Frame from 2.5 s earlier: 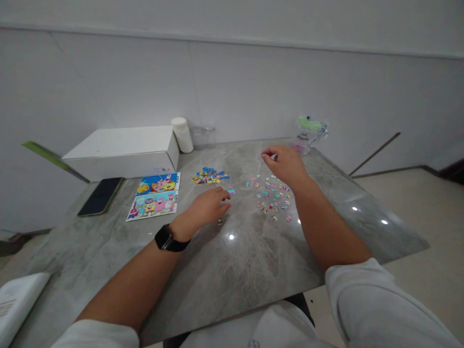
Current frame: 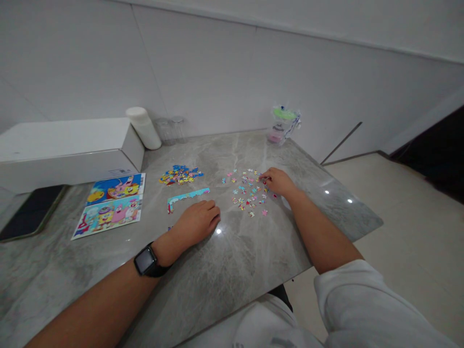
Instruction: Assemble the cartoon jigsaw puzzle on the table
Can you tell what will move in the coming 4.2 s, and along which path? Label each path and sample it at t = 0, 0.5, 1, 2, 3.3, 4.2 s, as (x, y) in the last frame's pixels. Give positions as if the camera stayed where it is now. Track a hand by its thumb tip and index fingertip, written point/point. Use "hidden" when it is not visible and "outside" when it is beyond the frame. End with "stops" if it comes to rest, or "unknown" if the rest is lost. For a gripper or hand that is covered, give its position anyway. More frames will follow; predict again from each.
right hand: (269, 180)/(259, 180) (260, 182)/(251, 178) (254, 187)/(240, 185) (251, 194)/(240, 200) (253, 200)/(248, 200) (259, 190)/(254, 189)

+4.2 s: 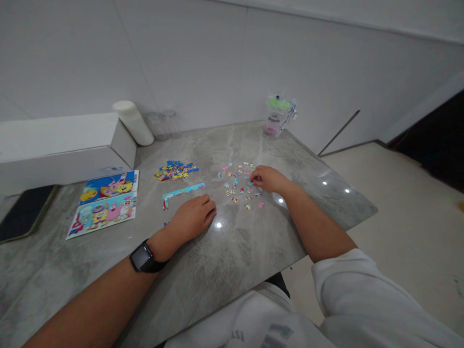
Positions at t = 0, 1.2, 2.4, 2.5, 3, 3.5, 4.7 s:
red and white puzzle piece: (252, 180) (226, 189) (176, 205) (177, 206) (179, 207) (178, 209) (169, 222)
left hand: (214, 212)/(212, 213) (159, 194)/(162, 196) (171, 207)/(173, 216) (173, 208)/(173, 217) (176, 211)/(176, 219) (153, 220)/(155, 217) (166, 228)/(167, 224)
right hand: (255, 183)/(250, 182) (228, 191)/(228, 193) (180, 212)/(181, 206) (180, 213)/(180, 209) (182, 213)/(178, 212) (182, 213)/(177, 212) (178, 222)/(173, 223)

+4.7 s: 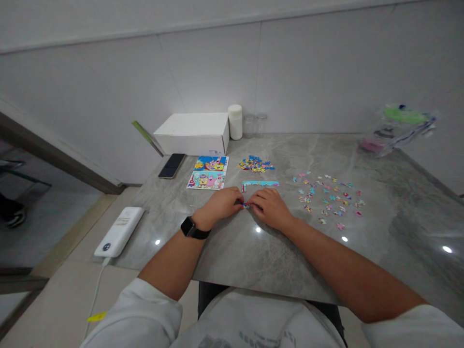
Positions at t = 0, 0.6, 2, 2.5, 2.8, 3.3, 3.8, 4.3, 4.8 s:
left hand: (242, 206)/(242, 204) (242, 205)/(242, 204) (253, 205)/(252, 202) (256, 206)/(255, 205) stops
right hand: (252, 205)/(247, 205) (255, 207)/(246, 206) (347, 193)/(342, 192) (357, 208)/(347, 205) (369, 209)/(359, 206) (359, 215)/(356, 213) (365, 207)/(357, 204) (361, 208)/(349, 205) (341, 199)/(335, 195)

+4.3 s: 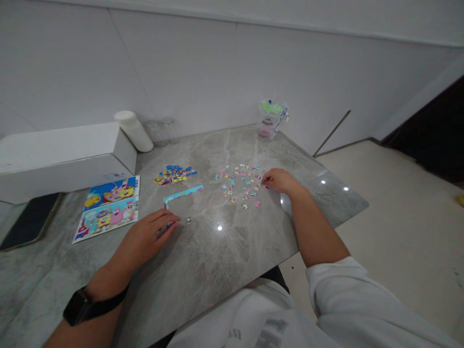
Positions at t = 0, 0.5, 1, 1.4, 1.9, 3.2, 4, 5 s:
pink puzzle piece: hidden hidden hidden hidden (255, 176) (209, 203) (203, 205) (202, 204)
left hand: (176, 225)/(180, 222) (177, 224)/(180, 222) (167, 217)/(170, 215) (169, 218)/(172, 214) (170, 219)/(173, 215) (172, 222)/(178, 220) stops
right hand: (268, 183)/(262, 184) (255, 181)/(252, 179) (256, 183)/(255, 183) (256, 183)/(254, 181) (256, 179)/(255, 178) (215, 199)/(211, 204) (209, 208)/(206, 209) (206, 203)/(203, 203)

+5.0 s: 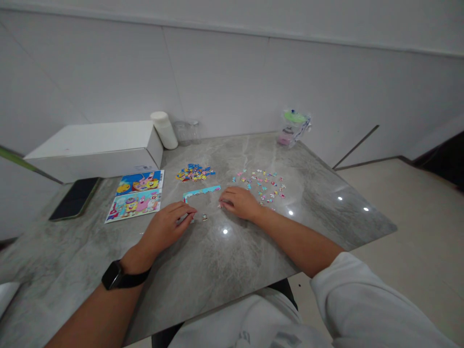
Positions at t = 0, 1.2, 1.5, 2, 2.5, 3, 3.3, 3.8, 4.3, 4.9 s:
pale pastel puzzle piece: hidden (252, 173) (242, 168) (234, 162) (238, 166) (227, 200) stops
left hand: (193, 215)/(196, 215) (191, 213)/(197, 210) (195, 217)/(200, 215) (195, 217)/(200, 216) (196, 216)/(200, 215) (196, 217)/(200, 215) (197, 217)/(200, 217) (196, 216)/(199, 217) (183, 206)/(187, 204) (184, 206)/(188, 204)
right hand: (222, 204)/(219, 203) (256, 174)/(254, 173) (242, 170)/(241, 169) (234, 163)/(241, 160) (237, 167)/(239, 164) (229, 198)/(228, 198) (229, 197)/(228, 197) (231, 194)/(229, 194) (247, 170)/(246, 168) (246, 174)/(245, 172)

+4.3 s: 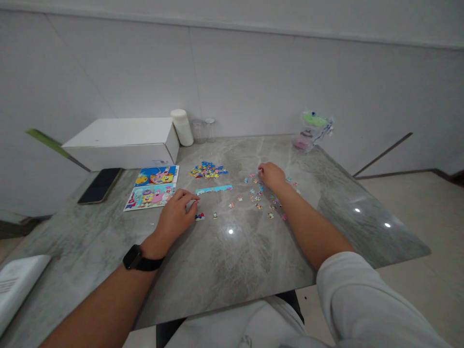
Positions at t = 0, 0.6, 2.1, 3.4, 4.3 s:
light turquoise puzzle piece: hidden (258, 174) (207, 207) (205, 216) (207, 215)
left hand: (196, 202)/(199, 201) (196, 203)/(200, 200) (201, 205)/(202, 207) (200, 219)/(202, 218) (201, 220)/(205, 221)
right hand: (260, 172)/(259, 170) (259, 176)/(257, 174) (212, 209)/(209, 209) (220, 211)/(214, 210) (212, 218)/(211, 218)

